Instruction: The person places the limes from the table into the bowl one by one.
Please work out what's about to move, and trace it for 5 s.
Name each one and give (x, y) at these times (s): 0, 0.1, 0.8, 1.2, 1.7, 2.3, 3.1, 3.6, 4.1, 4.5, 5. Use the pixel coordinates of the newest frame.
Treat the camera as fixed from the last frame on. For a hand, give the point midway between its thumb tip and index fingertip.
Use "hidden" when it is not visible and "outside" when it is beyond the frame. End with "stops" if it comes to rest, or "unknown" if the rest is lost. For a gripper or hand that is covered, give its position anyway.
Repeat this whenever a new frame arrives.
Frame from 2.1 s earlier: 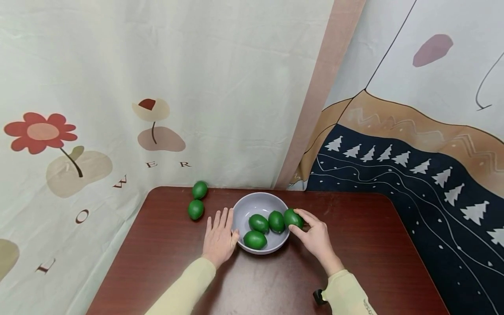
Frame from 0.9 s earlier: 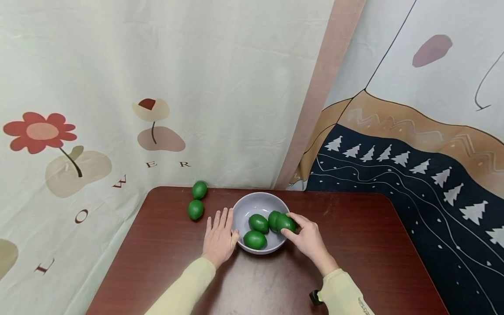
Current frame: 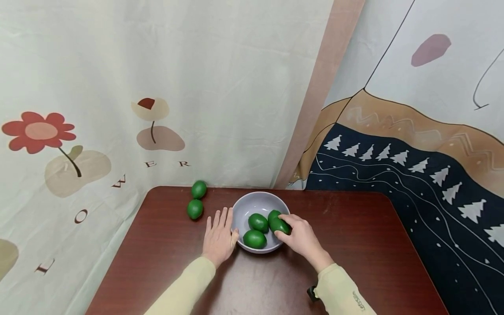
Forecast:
green lime: (280, 227) (280, 227) (276, 230) (274, 230) (273, 233) (272, 235) stops
right hand: (270, 225) (269, 225) (266, 229) (264, 230) (263, 232) (261, 234) (262, 233) (270, 226) (275, 220) (274, 222) (275, 225)

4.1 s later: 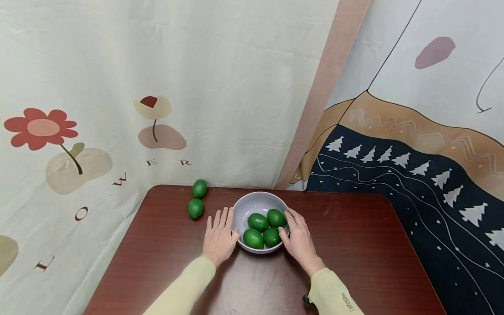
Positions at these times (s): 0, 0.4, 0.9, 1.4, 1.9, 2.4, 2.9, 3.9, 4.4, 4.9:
left hand: (227, 219) (227, 219) (227, 219) (227, 219) (227, 219) (228, 219) (227, 219) (218, 221) (206, 220) (199, 218)

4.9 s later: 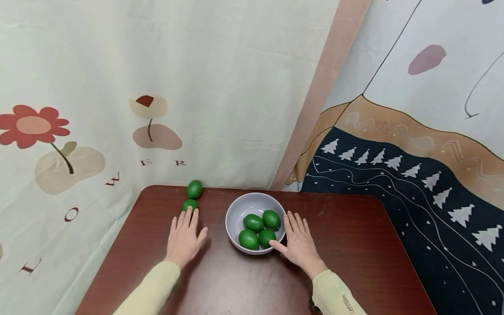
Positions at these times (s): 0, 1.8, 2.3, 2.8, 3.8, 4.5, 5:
green lime: (191, 207) (191, 207) (192, 208) (192, 209) (193, 212) (194, 216) (196, 216)
left hand: (194, 219) (184, 209) (185, 210) (185, 210) (185, 213) (185, 216) (188, 217)

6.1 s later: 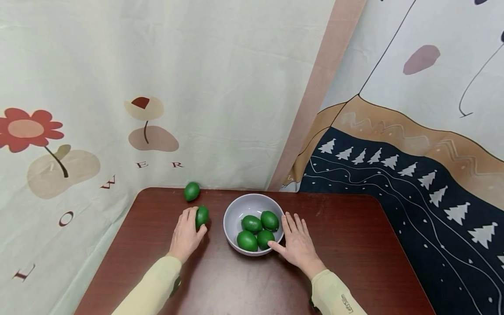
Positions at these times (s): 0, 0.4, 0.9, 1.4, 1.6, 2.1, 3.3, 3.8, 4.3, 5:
green lime: (202, 217) (205, 216) (211, 214) (214, 212) (216, 212) (220, 213) (228, 217) (232, 220) (236, 224) (237, 224)
left hand: (193, 218) (197, 216) (203, 215) (206, 214) (208, 214) (212, 215) (222, 218) (226, 221) (228, 225) (230, 226)

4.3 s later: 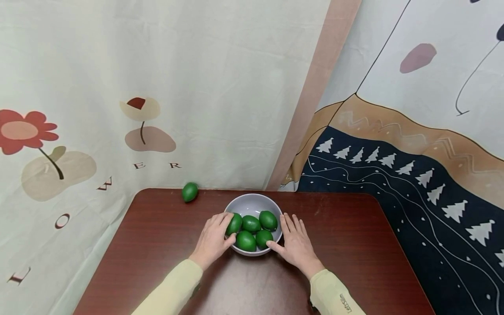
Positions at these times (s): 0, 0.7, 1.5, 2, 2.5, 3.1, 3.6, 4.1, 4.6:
left hand: (226, 226) (228, 226) (226, 226) (222, 226) (217, 223) (209, 217) (201, 213) (193, 209) (187, 206)

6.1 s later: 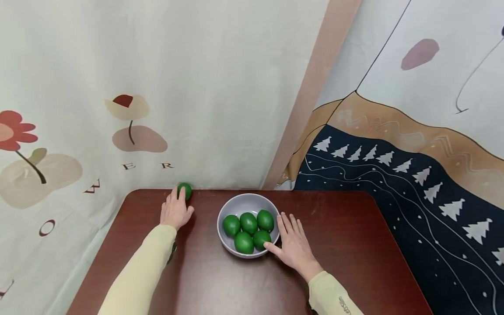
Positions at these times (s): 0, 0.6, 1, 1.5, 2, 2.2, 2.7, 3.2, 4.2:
green lime: (184, 192) (185, 191) (187, 194) (189, 198) (190, 203) (190, 204) (192, 206) (193, 209) (195, 215)
left hand: (179, 196) (180, 193) (181, 195) (182, 200) (183, 204) (183, 205) (184, 208) (185, 209) (188, 215)

